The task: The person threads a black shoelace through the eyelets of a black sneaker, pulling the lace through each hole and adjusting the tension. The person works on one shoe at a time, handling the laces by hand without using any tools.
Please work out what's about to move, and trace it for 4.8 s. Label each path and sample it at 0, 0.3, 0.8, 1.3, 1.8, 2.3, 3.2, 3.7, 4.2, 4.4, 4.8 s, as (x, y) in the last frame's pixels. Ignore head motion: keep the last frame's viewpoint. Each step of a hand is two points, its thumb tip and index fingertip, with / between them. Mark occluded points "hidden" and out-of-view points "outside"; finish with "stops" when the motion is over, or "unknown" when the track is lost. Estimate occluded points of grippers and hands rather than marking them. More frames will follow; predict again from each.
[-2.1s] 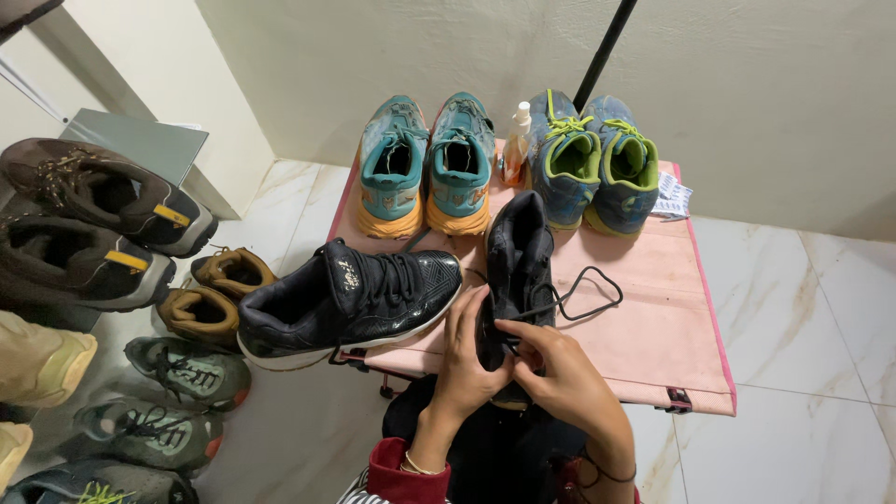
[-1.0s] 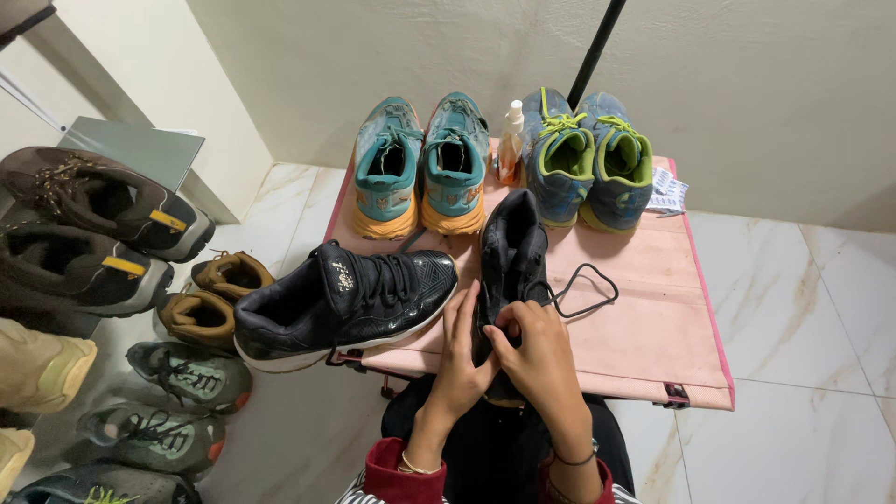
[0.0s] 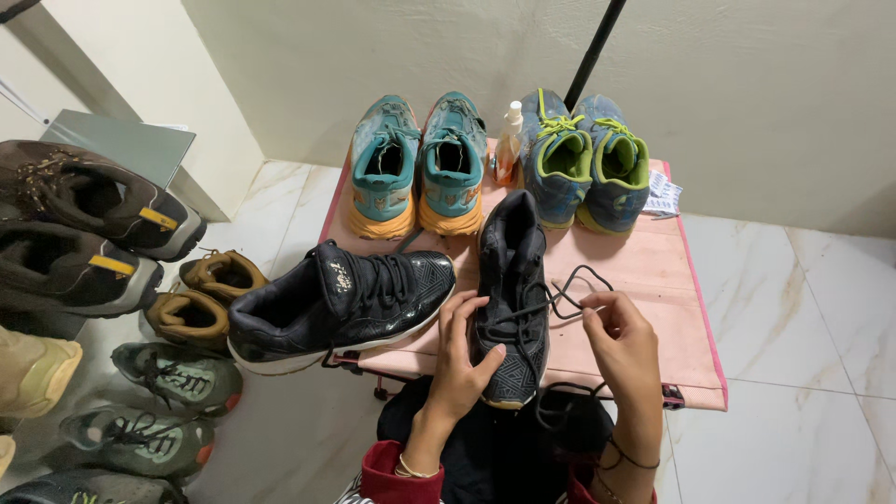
black shoelace: (543, 308) (543, 306) (536, 286) (534, 297) (532, 303) (531, 296) (527, 306) (581, 325) (579, 341) (566, 334) (519, 311)
left hand: (500, 348)/(486, 303) (500, 344)/(497, 311) (523, 340)/(513, 301) (515, 339)/(517, 313) (526, 344)/(519, 331) (522, 340)/(519, 332) (517, 342)/(516, 336) (530, 346)/(528, 333) (595, 447)/(577, 353) (541, 373)/(534, 322) (514, 321)/(519, 319)
right hand: (587, 313)/(580, 309) (551, 313)/(553, 322) (546, 307)/(533, 294) (528, 325)/(534, 333) (532, 325)/(539, 327) (519, 307)/(533, 315) (528, 357)/(540, 359) (700, 379)/(696, 326) (625, 372)/(588, 343) (602, 348)/(581, 323) (572, 331)/(550, 295)

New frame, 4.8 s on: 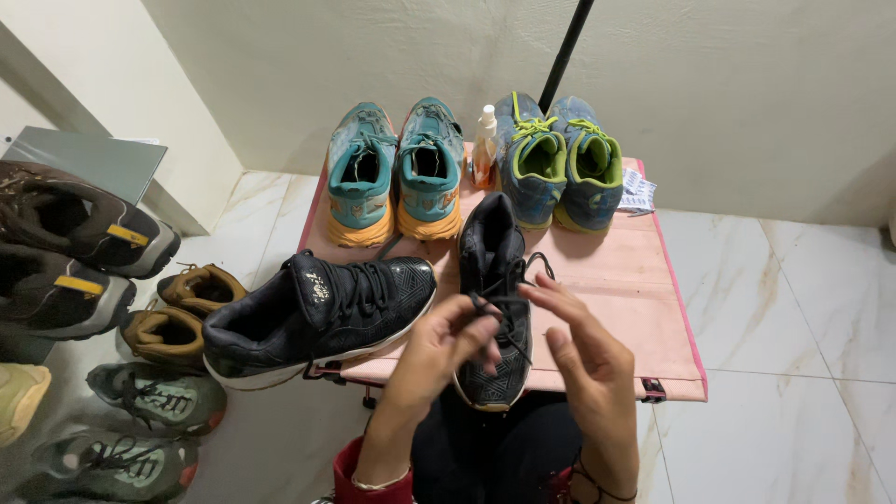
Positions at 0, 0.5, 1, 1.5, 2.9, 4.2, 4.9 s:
left hand: (494, 322)/(500, 319) (471, 301)/(466, 282) (512, 347)/(510, 321) (517, 334)/(512, 330) (521, 340)/(521, 342) (519, 352)/(506, 334) (490, 371)/(511, 346)
right hand: (549, 329)/(527, 294) (517, 315)/(522, 318) (515, 325)/(525, 332) (517, 312)/(517, 323) (523, 307)/(518, 318) stops

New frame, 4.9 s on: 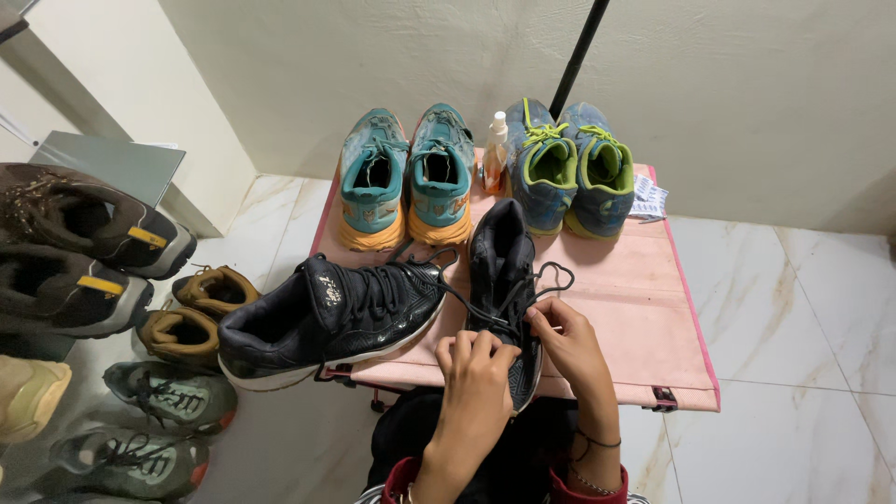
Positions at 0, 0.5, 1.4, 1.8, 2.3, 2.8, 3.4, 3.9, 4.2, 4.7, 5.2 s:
left hand: (497, 377)/(519, 353) (523, 357)/(521, 355) (509, 368)/(519, 366) (528, 368)/(529, 362) (572, 401)/(539, 383) (566, 390)/(552, 388) (525, 355)/(523, 360) (506, 351)/(507, 348) (506, 351)/(506, 349) (513, 360)/(525, 378) (511, 357)/(506, 337)
right hand: (530, 311)/(529, 322) (528, 312)/(528, 321) (527, 313)/(529, 321) (517, 323)/(525, 319) stops

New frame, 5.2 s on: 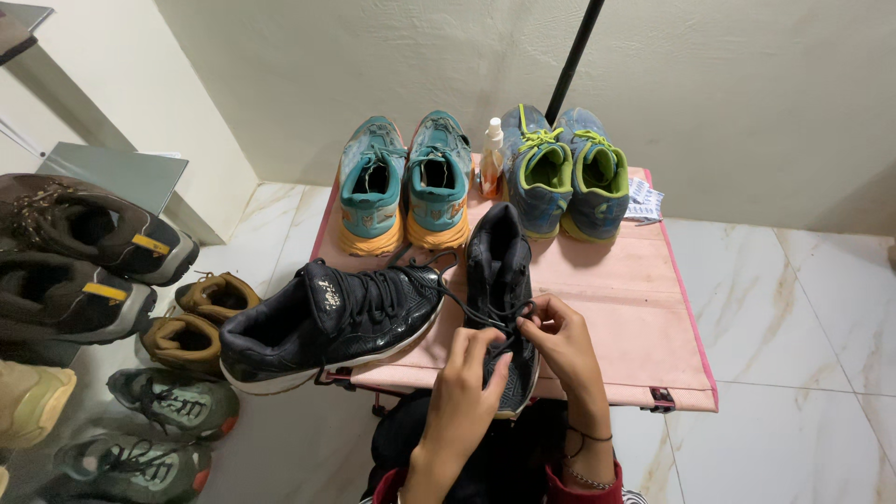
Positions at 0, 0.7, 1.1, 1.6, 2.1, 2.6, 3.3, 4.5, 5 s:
black shoelace: (500, 321) (500, 320) (500, 320) (502, 323) (502, 323) (502, 330) (501, 325) (496, 314) (599, 327)
left hand: (508, 358)/(502, 338) (499, 340)/(507, 334) (520, 352)/(508, 341) (508, 347)/(503, 344) (500, 359)/(505, 364) (483, 348)/(488, 361) (501, 341)/(495, 345) (464, 356)/(451, 333) (480, 350)/(471, 342)
right hand: (518, 321)/(525, 318) (521, 314)/(541, 282) (516, 320)/(529, 298) (521, 317)/(534, 298) (519, 317)/(530, 316) (519, 315)/(526, 316) (520, 315)/(526, 317) (517, 336)/(525, 335) (711, 333)/(692, 301)

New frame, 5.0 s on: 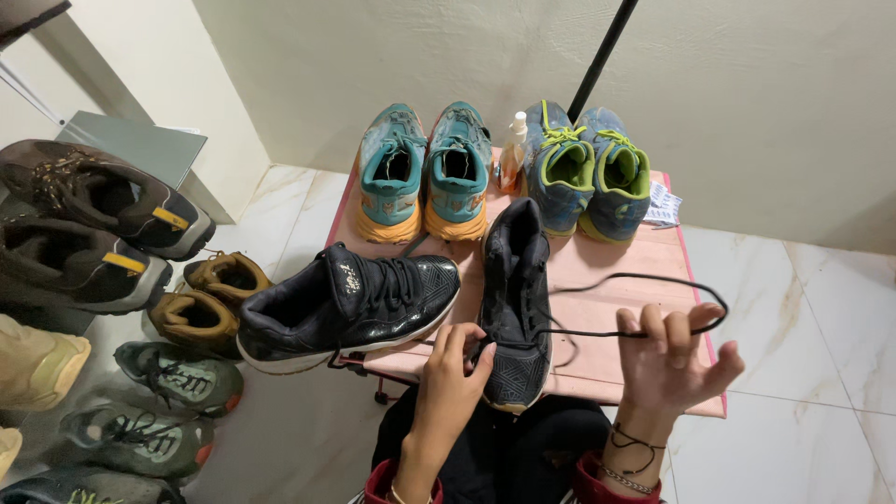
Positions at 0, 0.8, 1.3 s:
black shoelace: (616, 332) (514, 338) (513, 342)
left hand: (492, 347)/(484, 339) (471, 299)/(477, 276) (500, 344)/(501, 339)
right hand: (731, 344)/(714, 311) (537, 340)/(534, 321) (518, 343)/(511, 337)

